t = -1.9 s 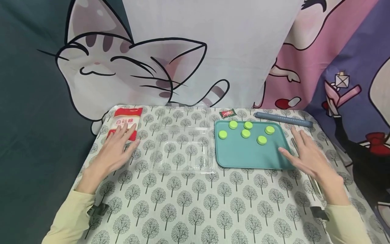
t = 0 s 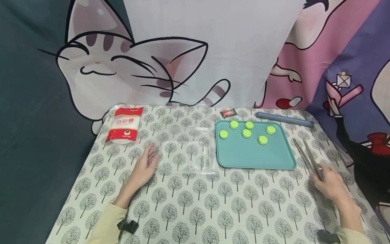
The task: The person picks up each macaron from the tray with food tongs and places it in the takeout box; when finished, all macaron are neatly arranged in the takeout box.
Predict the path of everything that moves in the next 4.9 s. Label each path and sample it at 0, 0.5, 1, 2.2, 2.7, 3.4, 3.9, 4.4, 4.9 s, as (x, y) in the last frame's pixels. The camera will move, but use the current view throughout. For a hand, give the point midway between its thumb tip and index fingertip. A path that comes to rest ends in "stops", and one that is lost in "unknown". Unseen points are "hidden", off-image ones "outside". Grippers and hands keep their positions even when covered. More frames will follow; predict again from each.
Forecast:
metal food tongs: (310, 161) (312, 159) (305, 155) (282, 157) (283, 154) (255, 142) (220, 138) (193, 141) (188, 145)
green macaron: (263, 140) (263, 140) (263, 140) (263, 139) (262, 133) (230, 124) (196, 125) (172, 133) (169, 142)
right hand: (317, 169) (321, 168) (314, 164) (293, 166) (294, 164) (264, 149) (230, 143) (206, 144) (199, 146)

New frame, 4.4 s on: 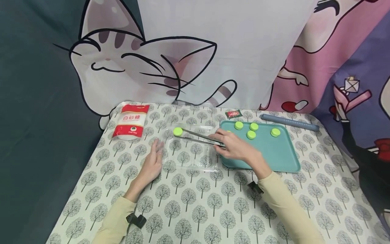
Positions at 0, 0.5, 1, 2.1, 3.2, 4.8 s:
metal food tongs: (200, 138) (195, 143) (195, 143) (246, 131) (289, 138) (290, 147)
green macaron: (177, 131) (174, 140) stops
right hand: (211, 143) (204, 145) (206, 145) (255, 139) (298, 147) (299, 154)

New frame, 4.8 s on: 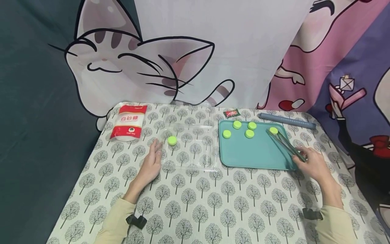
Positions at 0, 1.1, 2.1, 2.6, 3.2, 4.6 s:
metal food tongs: (288, 146) (289, 138) (248, 136) (220, 142) (209, 146) (247, 135)
green macaron: (274, 131) (271, 119) (224, 118) (197, 130) (188, 140) (189, 142)
right hand: (296, 152) (297, 146) (256, 143) (229, 147) (216, 150) (256, 141)

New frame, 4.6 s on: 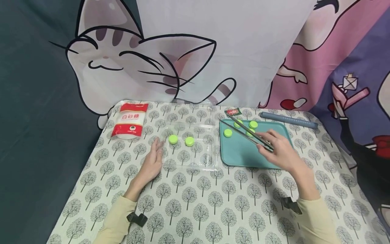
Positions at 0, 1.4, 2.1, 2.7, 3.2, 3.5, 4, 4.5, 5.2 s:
metal food tongs: (249, 134) (270, 147) (274, 144) (260, 142) (240, 143) (229, 146) (222, 145) (220, 143) (237, 136)
green macaron: (250, 133) (251, 132) (254, 127) (235, 124) (215, 129) (206, 137) (201, 141) (205, 142) (205, 142)
right hand: (257, 141) (278, 153) (282, 153) (269, 150) (250, 150) (239, 151) (231, 148) (230, 148) (246, 141)

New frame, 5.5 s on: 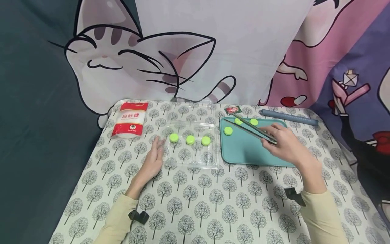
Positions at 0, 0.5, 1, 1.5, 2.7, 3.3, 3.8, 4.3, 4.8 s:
metal food tongs: (252, 129) (266, 129) (269, 134) (271, 134) (245, 128) (211, 141) (197, 153) (196, 154) (210, 144)
green macaron: (254, 122) (254, 122) (254, 122) (255, 121) (219, 111) (186, 132) (172, 150) (171, 153) (171, 153)
right hand: (261, 135) (276, 135) (278, 139) (280, 141) (255, 134) (221, 146) (206, 156) (205, 156) (220, 148)

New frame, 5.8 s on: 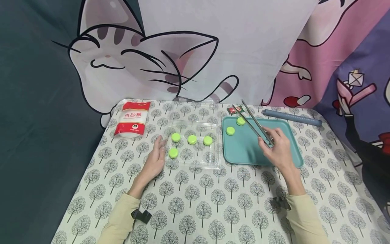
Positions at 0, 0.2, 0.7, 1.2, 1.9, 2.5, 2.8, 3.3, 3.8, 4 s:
metal food tongs: (255, 125) (255, 128) (255, 133) (253, 135) (252, 136) (252, 129) (245, 131) (229, 141) (218, 152) (215, 154)
green macaron: (241, 121) (241, 121) (241, 121) (241, 121) (240, 121) (238, 108) (227, 110) (204, 126) (193, 144) (190, 148)
right hand: (261, 134) (263, 136) (262, 140) (260, 143) (258, 144) (259, 140) (253, 142) (238, 149) (227, 157) (224, 159)

